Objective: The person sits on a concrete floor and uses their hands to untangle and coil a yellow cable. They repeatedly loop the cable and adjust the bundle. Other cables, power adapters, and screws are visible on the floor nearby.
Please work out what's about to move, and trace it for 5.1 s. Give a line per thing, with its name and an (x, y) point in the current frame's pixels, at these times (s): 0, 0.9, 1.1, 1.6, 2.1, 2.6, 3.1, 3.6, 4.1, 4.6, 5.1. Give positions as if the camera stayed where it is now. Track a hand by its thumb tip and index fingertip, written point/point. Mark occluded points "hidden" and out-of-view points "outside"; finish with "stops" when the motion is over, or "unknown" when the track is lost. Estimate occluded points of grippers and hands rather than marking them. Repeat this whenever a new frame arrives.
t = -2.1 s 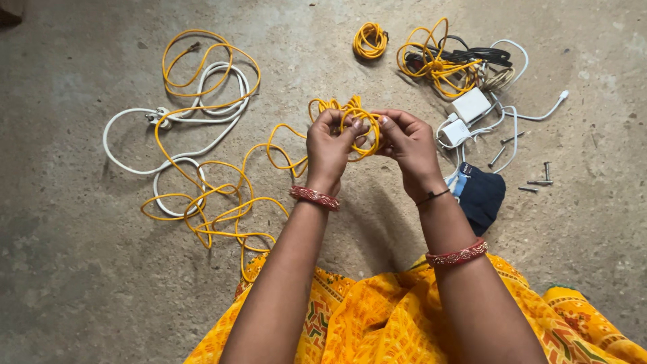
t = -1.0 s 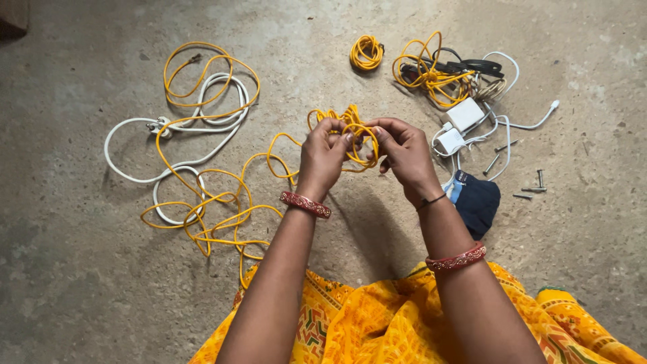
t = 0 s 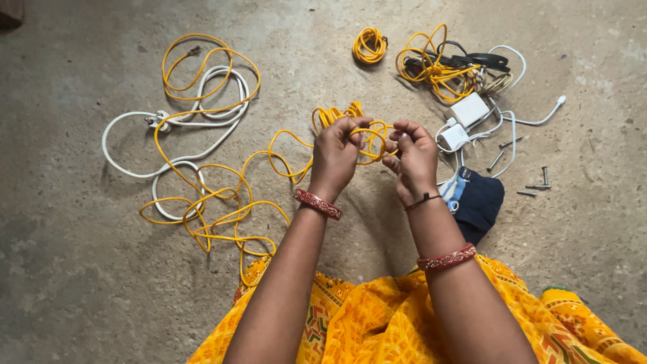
long tangled yellow cable: (368, 138) (360, 138) (354, 137) (337, 126) (336, 131) (330, 139) (336, 132) (342, 133) (344, 133) (318, 110) (309, 107)
left hand: (358, 132)/(361, 136) (338, 118)/(348, 115) (332, 115)/(339, 107) (325, 119)/(337, 121) (349, 183)/(340, 155) (328, 134)/(324, 134) (369, 163)/(364, 164) (324, 134)/(317, 115) (332, 127)/(319, 131) (303, 107)/(297, 114) (293, 102)/(293, 109)
right hand: (401, 132)/(395, 125) (386, 126)/(379, 118) (372, 130)/(375, 128) (449, 124)/(446, 125) (489, 127)/(482, 125) (492, 109)/(480, 112) (400, 137)/(398, 115) (372, 156)/(374, 141) (378, 139)/(372, 141) (393, 120)/(404, 101) (426, 109)/(421, 104)

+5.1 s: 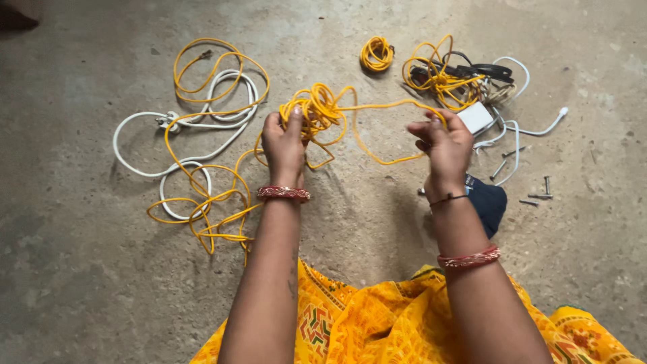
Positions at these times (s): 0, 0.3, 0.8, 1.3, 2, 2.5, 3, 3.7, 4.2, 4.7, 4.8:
long tangled yellow cable: (314, 109) (347, 120) (310, 98) (329, 115) (323, 111) (341, 120) (332, 116) (297, 106) (248, 97) (357, 122) (360, 123)
left hand: (299, 104)/(298, 111) (339, 114)/(322, 114) (291, 98)/(289, 106) (313, 112)/(305, 121) (309, 104)/(299, 113) (328, 112)/(315, 112) (316, 107)/(314, 105) (278, 103)/(275, 98) (227, 99)/(225, 101) (337, 108)/(345, 108) (326, 108)/(340, 109)
right hand: (431, 114)/(426, 109) (389, 138)/(394, 116) (421, 111)/(417, 114) (383, 136)/(390, 104) (435, 111)/(422, 116) (385, 134)/(390, 98) (369, 132)/(368, 118) (372, 132)/(369, 126) (416, 119)/(406, 118) (354, 144)/(368, 111) (369, 136)/(375, 116)

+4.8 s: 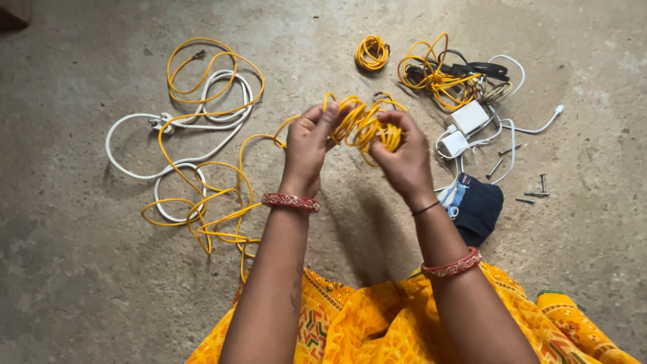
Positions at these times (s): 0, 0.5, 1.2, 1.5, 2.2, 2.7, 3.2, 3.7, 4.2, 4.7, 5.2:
long tangled yellow cable: (364, 124) (411, 131) (395, 153) (406, 150) (389, 156) (390, 161) (400, 163) (415, 158) (401, 154) (423, 159) (417, 162)
left hand: (331, 108)/(345, 109) (256, 110)/(263, 112) (301, 149)/(305, 126) (228, 152)/(225, 126) (301, 152)/(288, 139) (304, 152)/(296, 148) (295, 151)/(286, 142) (209, 157)/(206, 147) (324, 148)/(331, 136) (209, 155)/(218, 139) (349, 149)/(346, 134)
right hand: (373, 137)/(379, 117) (430, 141)/(432, 127) (408, 158)/(410, 142) (421, 152)/(424, 135) (321, 161)/(318, 143) (323, 164)/(318, 144) (334, 133)/(331, 133) (362, 128)/(358, 130) (329, 148)/(339, 142) (370, 150)/(376, 149) (363, 153)/(364, 148)

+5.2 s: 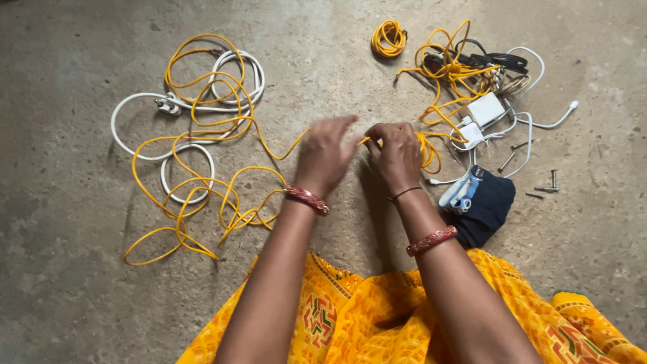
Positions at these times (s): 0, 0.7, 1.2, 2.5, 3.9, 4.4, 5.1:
long tangled yellow cable: (424, 151) (371, 146) (389, 135) (379, 133) (384, 138) (371, 165) (389, 136)
left hand: (356, 136)/(353, 121) (348, 124)/(353, 109) (367, 152)/(358, 117) (358, 138)/(340, 130) (365, 133)/(356, 139) (365, 138)/(365, 145) (318, 111)/(315, 135)
right hand: (368, 141)/(370, 136) (371, 168)/(384, 126) (391, 137)/(392, 125) (386, 142)/(386, 123) (394, 142)/(390, 135) (384, 168)/(374, 163) (397, 142)/(399, 133)

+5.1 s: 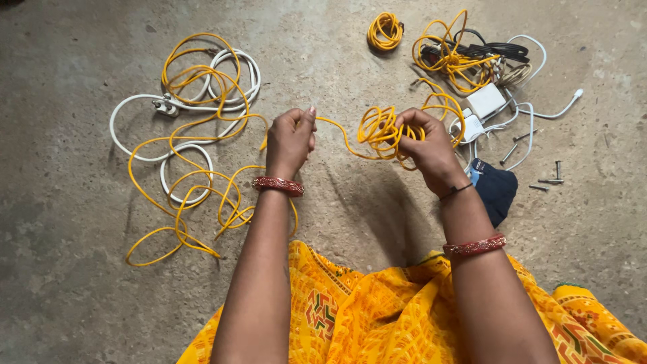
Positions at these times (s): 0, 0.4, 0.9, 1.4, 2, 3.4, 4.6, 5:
long tangled yellow cable: (385, 132) (390, 126) (397, 130) (385, 149) (382, 149) (413, 133) (403, 144) (406, 144)
left hand: (313, 109)/(312, 133) (302, 102)/(301, 127) (301, 99)/(296, 120) (270, 98)/(269, 117) (374, 162)/(359, 147) (283, 98)/(287, 94) (336, 155)/(329, 135) (315, 140)/(306, 137)
right hand: (394, 138)/(395, 128) (392, 133)/(396, 126) (402, 132)/(405, 131) (385, 147)/(387, 143) (387, 148)/(391, 143) (407, 136)/(418, 117) (400, 147)/(407, 127) (403, 147)/(409, 128)

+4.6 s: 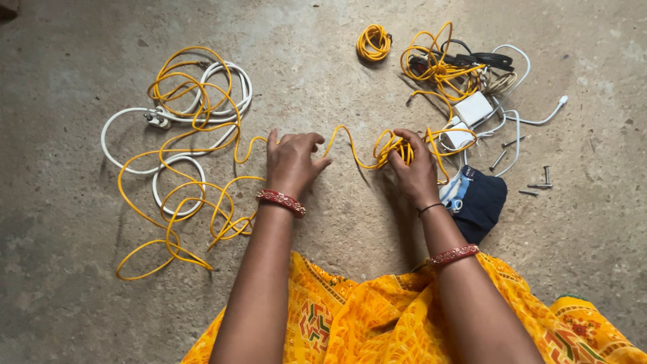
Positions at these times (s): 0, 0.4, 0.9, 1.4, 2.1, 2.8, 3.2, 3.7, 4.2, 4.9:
long tangled yellow cable: (394, 150) (397, 149) (395, 148) (393, 149) (379, 149) (371, 144) (362, 154) (359, 155) (362, 145) (361, 159)
left hand: (329, 161)/(321, 143) (307, 148)/(298, 144) (306, 148)/(298, 138) (378, 169)/(375, 133) (368, 165)/(365, 151) (361, 149)/(356, 142) (353, 139)/(348, 139) (357, 138)/(349, 142) (353, 131)/(352, 127) (350, 149)/(357, 141)
right hand: (392, 153)/(398, 133) (394, 152)/(400, 134) (392, 151)/(399, 134) (393, 151)/(400, 135) (383, 153)/(388, 139) (387, 162)/(382, 128) (384, 168)/(365, 128) (380, 160)/(365, 133) (365, 147)/(369, 129) (369, 160)/(366, 147)

